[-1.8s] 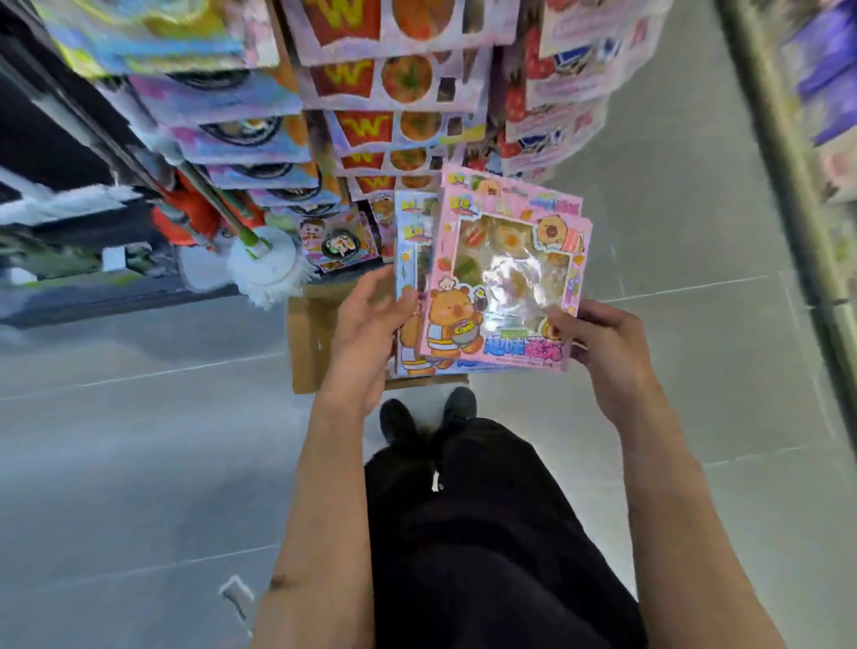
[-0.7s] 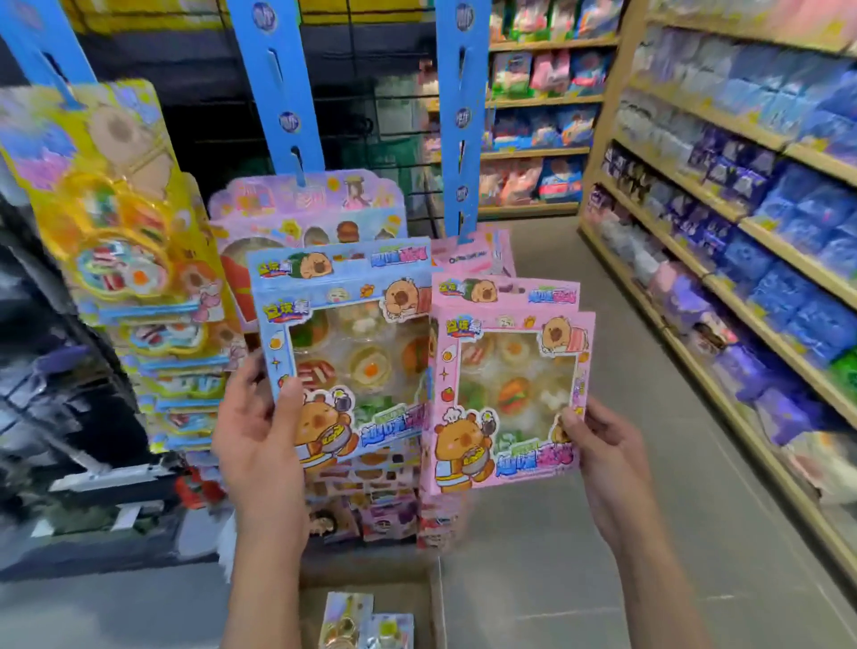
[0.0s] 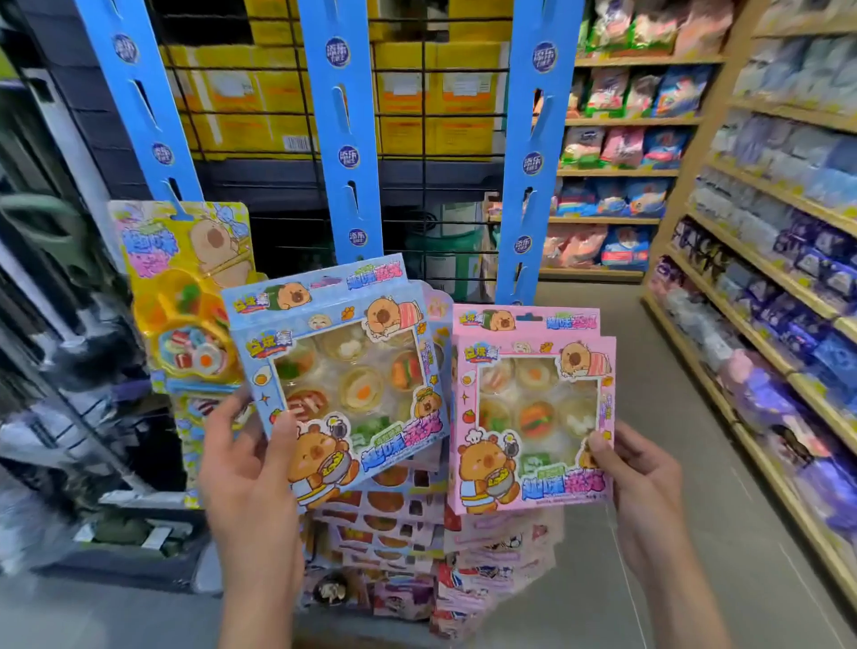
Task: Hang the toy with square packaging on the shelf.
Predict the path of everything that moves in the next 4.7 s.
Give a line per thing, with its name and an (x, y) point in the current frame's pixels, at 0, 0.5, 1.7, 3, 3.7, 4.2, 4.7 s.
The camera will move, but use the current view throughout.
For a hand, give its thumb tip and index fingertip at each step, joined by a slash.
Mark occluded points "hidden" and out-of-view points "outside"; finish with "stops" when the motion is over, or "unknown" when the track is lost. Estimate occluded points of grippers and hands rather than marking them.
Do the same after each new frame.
pink square toy box: (532, 412) (523, 370) (552, 368) (530, 427) (530, 427) (530, 427) hidden
blue square toy box: (345, 381) (302, 375) (450, 373) (562, 306) (535, 308) (527, 333) hidden
left hand: (290, 408)/(260, 381) (223, 420)/(210, 391) (385, 400)/(356, 372) (506, 344)/(481, 302) (462, 403)/(454, 391) (290, 511)/(293, 507) outside
right hand: (599, 448)/(581, 415) (586, 393)/(574, 364) (569, 396)/(584, 367) (618, 351)/(618, 315) (576, 392)/(596, 387) (454, 518)/(453, 531) outside

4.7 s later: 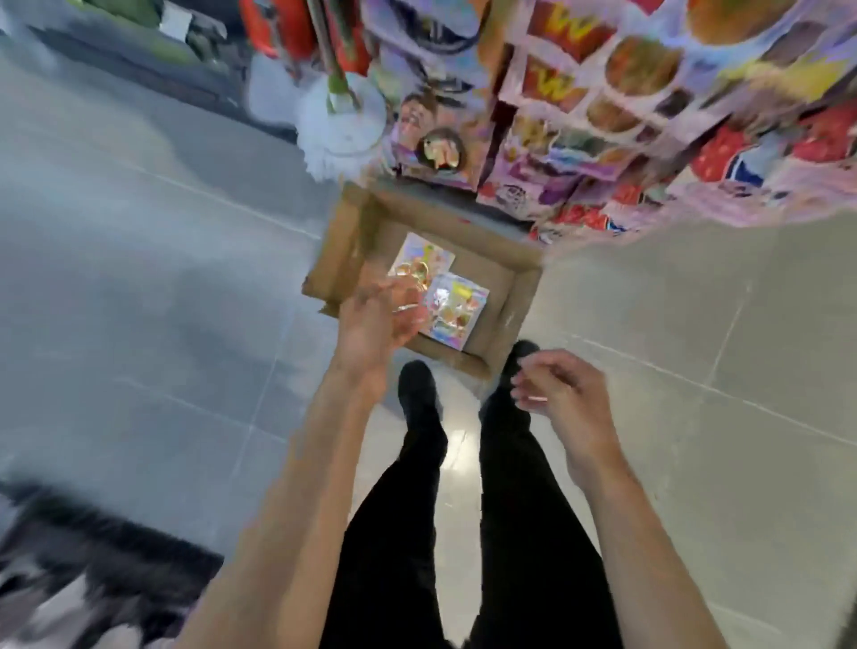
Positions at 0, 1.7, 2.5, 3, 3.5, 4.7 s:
blue square toy box with price tag: (454, 310) (437, 304) (453, 297) (538, 265) hidden hidden
yellow paw-shaped toy pack: (419, 266) (416, 272) (388, 265) (337, 208) hidden hidden
left hand: (400, 288)/(413, 283) (412, 295)/(405, 299) (389, 292)/(380, 283) (336, 282)/(309, 252) unknown
right hand: (528, 364)/(521, 371) (447, 320)/(454, 320) (472, 320)/(485, 314) (580, 330)/(614, 303) unknown

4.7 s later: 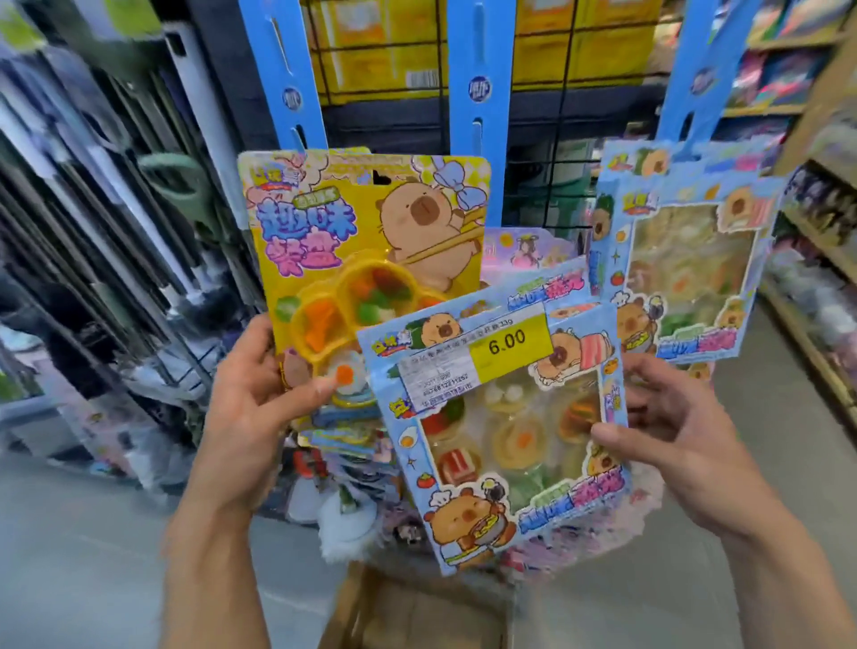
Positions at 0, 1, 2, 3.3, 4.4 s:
blue square toy box with price tag: (502, 418) (714, 215) (694, 195) (700, 182) (700, 182)
yellow paw-shaped toy pack: (359, 288) (419, 152) (430, 180) (273, 206) (307, 187)
left hand: (350, 372)/(323, 309) (503, 194)/(387, 195) (500, 241)/(465, 194) (225, 260)/(219, 205) (252, 214)/(239, 182)
right hand: (592, 417)/(590, 363) outside/(812, 195) (820, 183)/(786, 165) (300, 228)/(306, 216) (360, 220)/(344, 204)

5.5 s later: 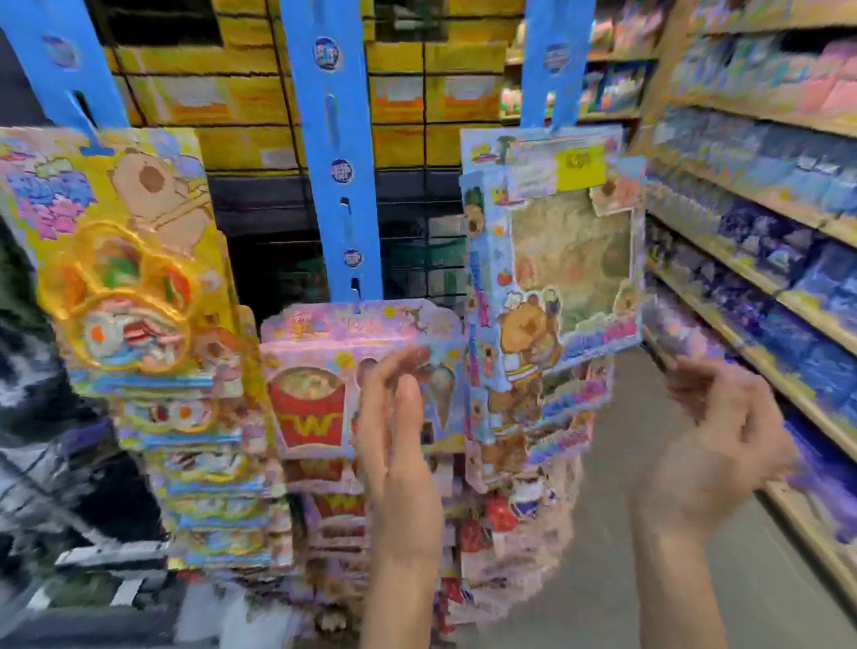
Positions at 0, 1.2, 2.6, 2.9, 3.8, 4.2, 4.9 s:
left hand: (421, 366)/(429, 337) (490, 446)/(512, 423) (486, 520)/(482, 502) (496, 512)/(499, 501) (324, 504)/(295, 490) (316, 501)/(271, 486) (314, 503)/(265, 481)
right hand: (734, 369)/(683, 359) (635, 353)/(576, 367) (613, 458)/(570, 463) (613, 455)/(575, 473) (483, 508)/(464, 500) (440, 499)/(455, 456) (421, 484)/(458, 442)

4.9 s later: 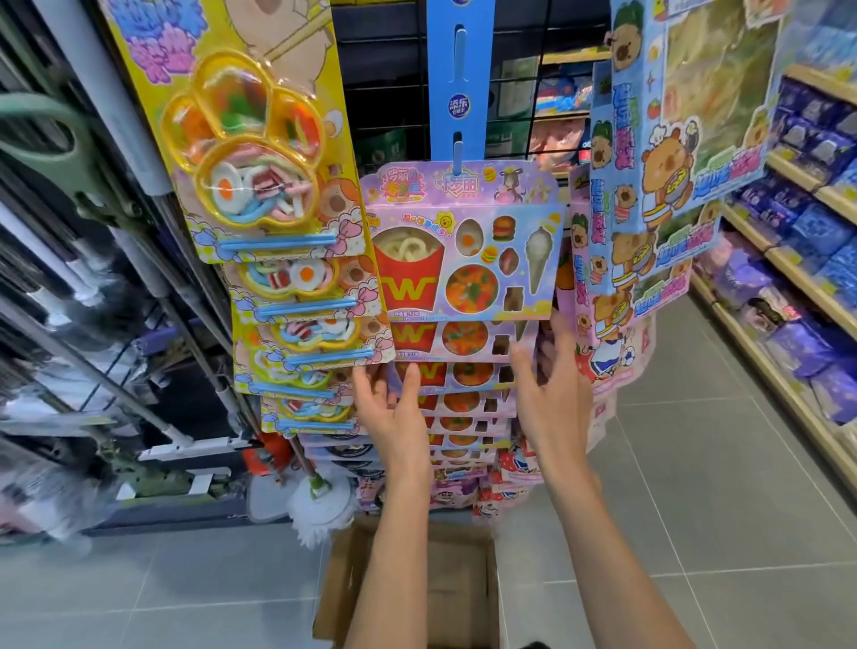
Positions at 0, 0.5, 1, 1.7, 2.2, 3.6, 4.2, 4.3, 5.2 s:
left hand: (412, 366)/(360, 352) (408, 373)/(348, 356) (400, 393)/(372, 361) (403, 419)/(383, 408) (407, 413)/(371, 393) (401, 415)/(386, 400) (408, 421)/(395, 403) (410, 426)/(403, 408) (230, 362)/(242, 345)
right hand: (517, 342)/(547, 306) (515, 371)/(538, 321) (508, 395)/(523, 354) (505, 422)/(513, 393) (502, 420)/(510, 398) (508, 422)/(506, 397) (501, 443)/(500, 419) (499, 449)/(499, 429) (375, 401)/(373, 385)

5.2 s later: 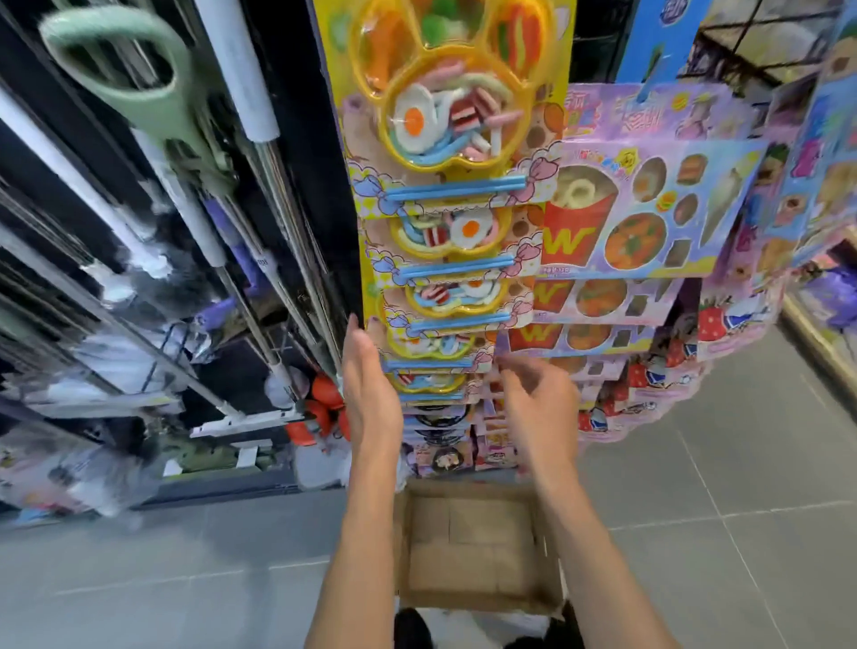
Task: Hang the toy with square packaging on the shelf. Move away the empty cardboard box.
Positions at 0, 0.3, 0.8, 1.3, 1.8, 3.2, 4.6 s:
left hand: (354, 333)/(350, 315) (343, 285)/(355, 259) (324, 258)/(320, 229) (362, 217)/(341, 183) (325, 135)/(324, 115) (345, 294)/(373, 293) (453, 562)/(458, 562)
right hand: (505, 369)/(497, 353) (519, 336)/(519, 294) (566, 314)/(569, 272) (520, 290)/(540, 227) (570, 211)/(550, 163) (513, 317)/(488, 340) (539, 595)/(530, 611)

